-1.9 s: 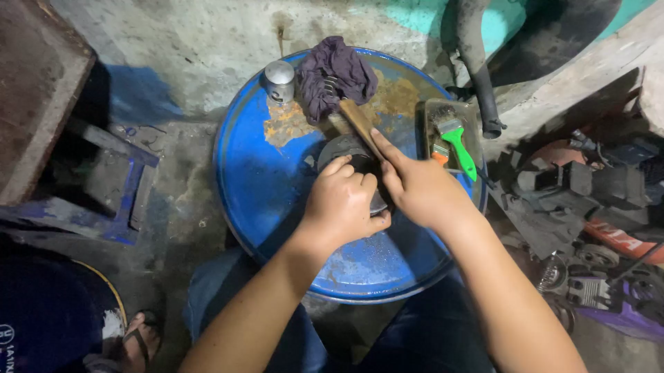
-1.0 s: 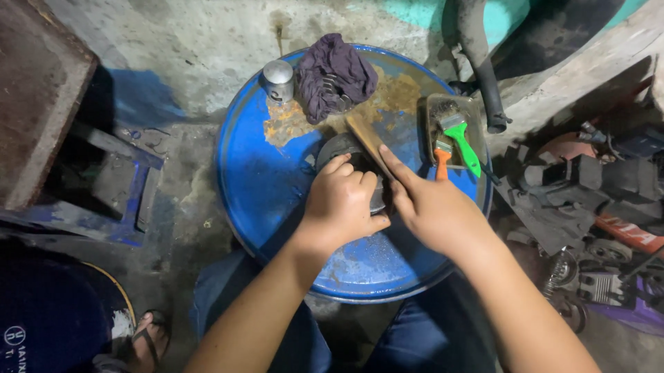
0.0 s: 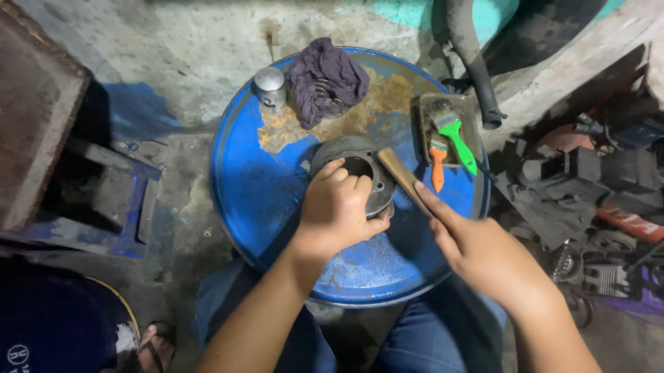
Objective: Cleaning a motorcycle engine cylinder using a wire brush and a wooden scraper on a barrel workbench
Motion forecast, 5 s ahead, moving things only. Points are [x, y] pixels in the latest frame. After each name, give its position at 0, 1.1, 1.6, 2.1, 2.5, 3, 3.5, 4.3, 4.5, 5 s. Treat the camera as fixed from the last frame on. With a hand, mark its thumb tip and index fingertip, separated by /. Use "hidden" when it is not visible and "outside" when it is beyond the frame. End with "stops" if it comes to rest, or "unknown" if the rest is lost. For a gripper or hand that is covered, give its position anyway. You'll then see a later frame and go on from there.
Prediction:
wooden-handled wire brush: [413, 188] [400, 191] [386, 171] [377, 145] [392, 193] [377, 138] [399, 208] [399, 206] [393, 175] [399, 199]
right hand: [434, 228]/[416, 193] [420, 236]/[406, 190] [402, 212]/[389, 176] [385, 177]/[375, 145] [404, 233]/[398, 187] [387, 166]/[377, 137] [411, 253]/[402, 208] [407, 249]/[405, 203] [402, 212]/[394, 173] [411, 244]/[402, 201]

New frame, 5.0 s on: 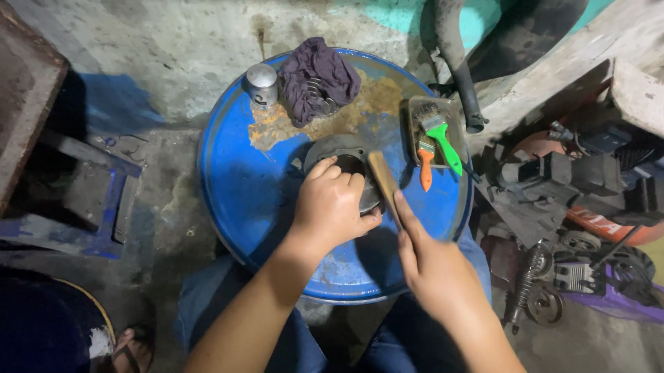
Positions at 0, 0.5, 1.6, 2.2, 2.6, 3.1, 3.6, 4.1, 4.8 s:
wooden-handled wire brush: [391, 196] [363, 140] [369, 133] [432, 211] [435, 213] [451, 198] [479, 152] [455, 140] [464, 143]
left hand: [374, 206]/[353, 192] [371, 211]/[354, 193] [376, 207]/[353, 194] [366, 222]/[344, 200] stops
right hand: [404, 240]/[394, 198] [370, 167]/[358, 138] [379, 155]/[365, 131] [452, 218]/[427, 232] [449, 229]/[434, 202] [456, 221]/[450, 190] [475, 171]/[478, 151] [455, 146]/[462, 153] [459, 148]/[475, 152]

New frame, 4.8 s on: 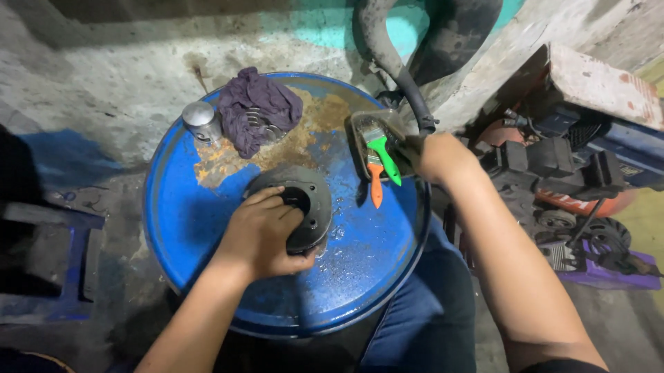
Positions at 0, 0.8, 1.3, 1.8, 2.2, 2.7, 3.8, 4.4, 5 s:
wooden-handled wire brush: [412, 150] [406, 141] [427, 131] [417, 139] [399, 135] [408, 154] [400, 148] [403, 152] [401, 157]
right hand: [406, 156]/[424, 158] [415, 156]/[404, 134] [431, 149]/[431, 135] [421, 166]/[426, 143] [400, 164]/[406, 137] [411, 174]/[410, 157] [397, 160]/[403, 159] [404, 163]/[404, 160] [402, 169]/[416, 169]

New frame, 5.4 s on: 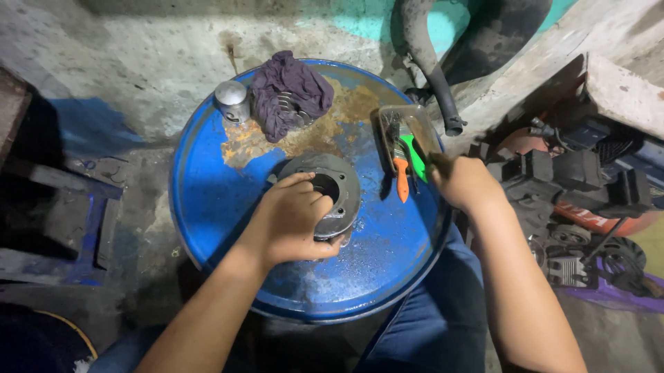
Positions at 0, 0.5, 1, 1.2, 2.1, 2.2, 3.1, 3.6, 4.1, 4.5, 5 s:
wooden-handled wire brush: [431, 153] [430, 154] [427, 150] [427, 149] [428, 148] [426, 146] [427, 140] [422, 140] [425, 140] [424, 139] [435, 146]
right hand: [426, 162]/[441, 166] [425, 166]/[440, 171] [422, 160]/[437, 167] [423, 159]/[441, 168] [427, 155]/[436, 156] [427, 156]/[429, 153] [428, 150]/[426, 140] [422, 147]/[430, 151] [422, 148]/[429, 152] [419, 150]/[429, 156] [437, 167]/[439, 141]

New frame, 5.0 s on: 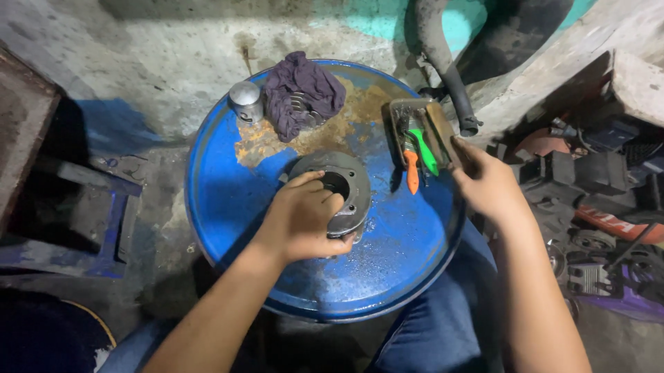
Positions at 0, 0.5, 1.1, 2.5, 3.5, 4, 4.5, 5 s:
wooden-handled wire brush: [448, 147] [366, 179] [356, 165] [360, 178] [370, 189] [378, 206] [346, 160] [353, 163]
right hand: [450, 168]/[453, 141] [380, 218]/[371, 183] [367, 204]/[361, 169] [372, 217]/[362, 172] [384, 236]/[374, 187] [395, 261]/[386, 205] [358, 201]/[349, 165] [363, 203]/[357, 159]

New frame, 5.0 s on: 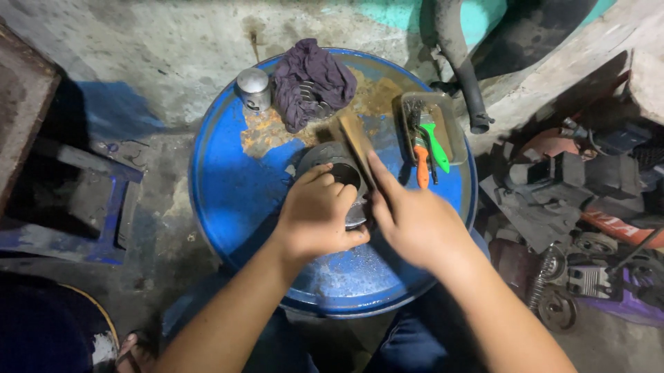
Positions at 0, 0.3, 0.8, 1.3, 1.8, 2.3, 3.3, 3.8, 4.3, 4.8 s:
wooden-handled wire brush: [365, 156] [373, 168] [355, 152] [394, 206] [377, 186] [354, 152] [382, 187] [349, 145] [379, 195] [394, 201]
right hand: [374, 198]/[369, 153] [385, 213]/[377, 163] [365, 186]/[357, 147] [408, 258]/[401, 202] [391, 234]/[382, 184] [364, 189]/[355, 154] [394, 236]/[386, 184] [360, 181]/[351, 148] [392, 242]/[384, 191] [406, 253]/[400, 197]

